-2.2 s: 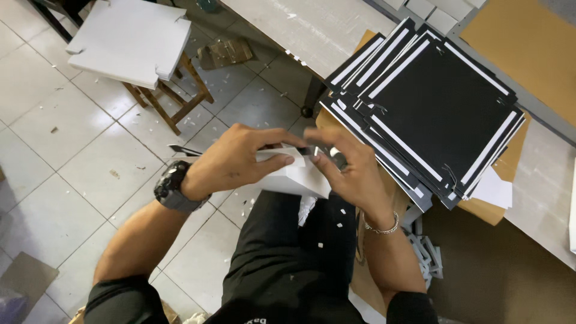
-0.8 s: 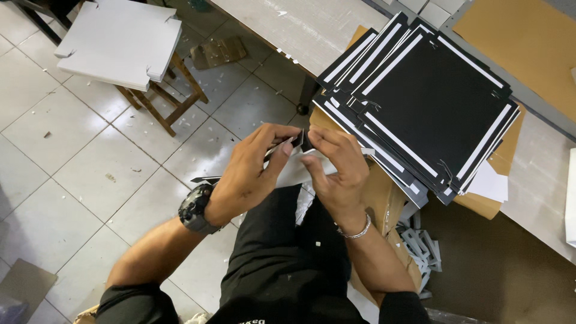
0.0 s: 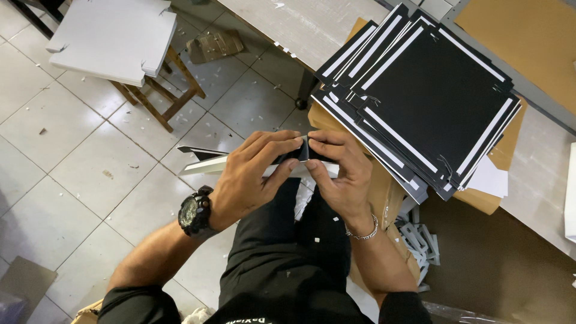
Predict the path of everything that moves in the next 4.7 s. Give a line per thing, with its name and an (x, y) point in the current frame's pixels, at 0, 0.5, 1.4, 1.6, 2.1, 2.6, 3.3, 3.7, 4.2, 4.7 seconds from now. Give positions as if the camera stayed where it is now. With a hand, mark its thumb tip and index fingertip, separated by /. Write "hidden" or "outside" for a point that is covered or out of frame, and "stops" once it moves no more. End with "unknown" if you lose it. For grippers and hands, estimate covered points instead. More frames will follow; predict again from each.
black and white cardboard box tray: (284, 166) (284, 164) (264, 154) (279, 149) (279, 180) (281, 180) (283, 184) (281, 179) (294, 170) (307, 183)
left hand: (298, 161)/(303, 143) (300, 163)/(309, 145) (183, 90)/(191, 86) (186, 107)/(187, 98) (297, 141)/(299, 126) (304, 143)/(305, 126) (299, 143)/(303, 128) (295, 143)/(306, 125) (292, 140)/(303, 120) (287, 161)/(298, 136)
right hand: (305, 158)/(310, 142) (307, 160)/(314, 144) (331, 194)/(346, 145) (353, 149)/(351, 159) (321, 137)/(336, 123) (309, 130)/(306, 128) (308, 129)/(306, 131) (316, 134)/(320, 137) (313, 139)/(328, 108) (314, 139)/(321, 138)

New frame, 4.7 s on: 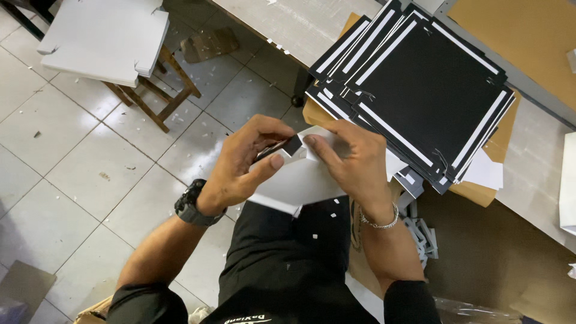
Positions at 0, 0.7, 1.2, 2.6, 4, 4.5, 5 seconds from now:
black and white cardboard box tray: (301, 178) (303, 178) (294, 176) (279, 188) (290, 166) (276, 178) (281, 189)
left hand: (280, 156)/(292, 131) (300, 162)/(294, 147) (299, 163)/(297, 151) (290, 168)/(287, 156) (220, 128)/(222, 121) (275, 120)/(277, 109) (281, 132)/(284, 120)
right hand: (307, 135)/(315, 133) (312, 150)/(301, 141) (309, 163)/(299, 141) (291, 167)/(289, 145) (340, 109)/(331, 120) (319, 112)/(325, 96) (285, 118)/(284, 118)

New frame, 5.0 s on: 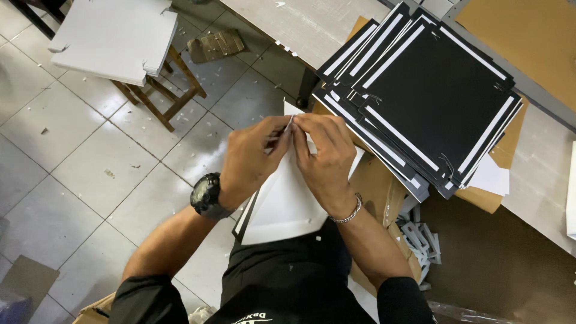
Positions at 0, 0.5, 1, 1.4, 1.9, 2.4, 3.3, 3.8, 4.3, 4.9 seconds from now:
black and white cardboard box tray: (288, 191) (286, 180) (284, 179) (283, 182) (291, 178) (296, 177) (302, 167) (306, 166) (310, 164) (282, 158)
left hand: (289, 134)/(293, 122) (286, 136)/(293, 121) (285, 156)/(292, 145) (282, 141)/(292, 132) (289, 144)/(300, 133) (301, 152)/(305, 135) (321, 171)/(327, 152) (326, 170)/(330, 154) (318, 150)/(326, 146) (196, 95)/(203, 96)
right hand: (294, 121)/(293, 121) (302, 128)/(304, 133) (310, 136)/(314, 106) (308, 136)/(304, 130) (301, 150)/(305, 138) (306, 144)/(310, 140) (330, 167)/(327, 152) (335, 167)/(331, 153) (324, 157)/(330, 146) (372, 141)/(376, 130)

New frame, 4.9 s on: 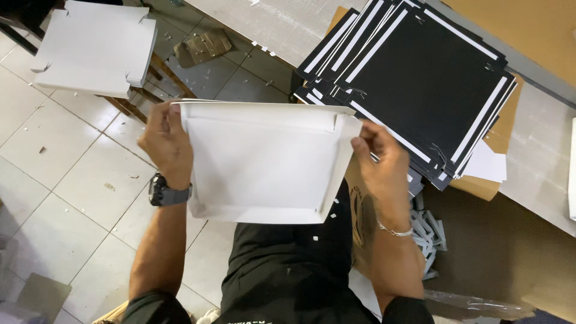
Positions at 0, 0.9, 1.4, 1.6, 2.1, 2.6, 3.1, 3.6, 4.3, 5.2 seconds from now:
black and white cardboard box tray: (263, 164) (276, 194) (279, 197) (280, 200) (280, 193) (281, 203) (275, 191) (285, 195) (291, 184) (297, 191)
left hand: (168, 106)/(176, 106) (287, 135)/(295, 125) (294, 140)/(299, 132) (294, 141)/(299, 133) (294, 145)/(300, 139) (291, 144)/(297, 135) (273, 131)/(279, 119) (283, 141)/(291, 126) (301, 168)/(290, 140) (306, 175)/(301, 160)
right hand: (352, 139)/(358, 126) (310, 129)/(313, 127) (303, 128)/(306, 134) (304, 130)/(307, 136) (303, 129)/(310, 137) (306, 131)/(308, 135) (321, 142)/(326, 146) (310, 150)/(314, 120) (310, 153)/(302, 141) (315, 173)/(305, 149)

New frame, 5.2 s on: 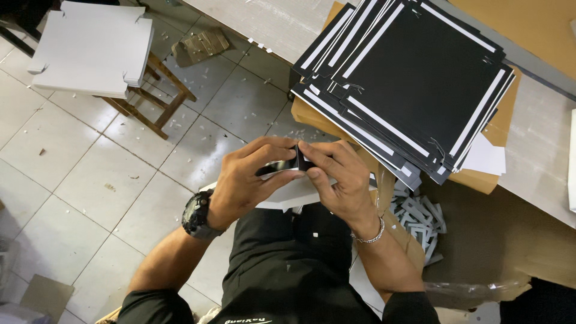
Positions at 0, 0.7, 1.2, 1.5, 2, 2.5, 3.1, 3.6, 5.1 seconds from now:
black and white cardboard box tray: (292, 186) (292, 196) (295, 206) (292, 203) (262, 169) (256, 155) (276, 145) (281, 115) outside
left hand: (301, 171)/(295, 155) (300, 175)/(294, 157) (304, 168)/(295, 157) (294, 154)/(301, 140) (194, 107)/(194, 107) (199, 148)/(202, 119) (257, 196)/(255, 175) (265, 156)/(267, 143) (363, 139)/(376, 109)
right hand: (310, 168)/(300, 144) (303, 170)/(294, 147) (295, 165)/(300, 149) (289, 146)/(297, 143) (336, 148)/(340, 126) (327, 139)/(322, 138) (328, 168)/(336, 152) (390, 149)/(398, 133) (389, 148)/(403, 128)

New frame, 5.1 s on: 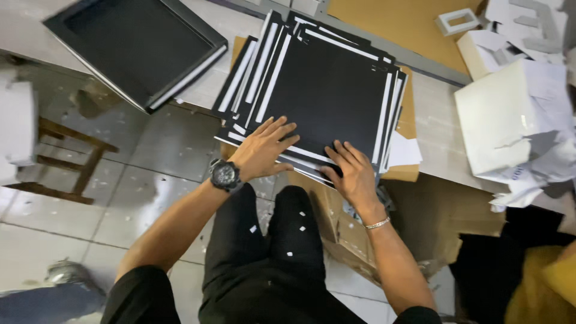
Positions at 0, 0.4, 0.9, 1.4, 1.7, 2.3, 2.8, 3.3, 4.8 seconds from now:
flat black box blank with white tape strips: (326, 97) (329, 101) (335, 97) (337, 96) (335, 97) (336, 94) (336, 91) (334, 94) (330, 96)
left hand: (293, 168)/(297, 138) (293, 155)/(298, 146) (303, 132)/(304, 111) (301, 127)/(312, 112) (302, 126)/(311, 111) (299, 127)/(307, 108) (304, 135)/(310, 117) (298, 132)/(306, 126) (286, 151)/(303, 132)
right hand: (319, 170)/(326, 149) (329, 171)/(331, 159) (348, 150)/(352, 139) (293, 160)/(301, 131) (343, 168)/(348, 144) (289, 164)/(296, 131) (320, 144)/(324, 131) (322, 142)/(327, 135) (334, 168)/(342, 144)

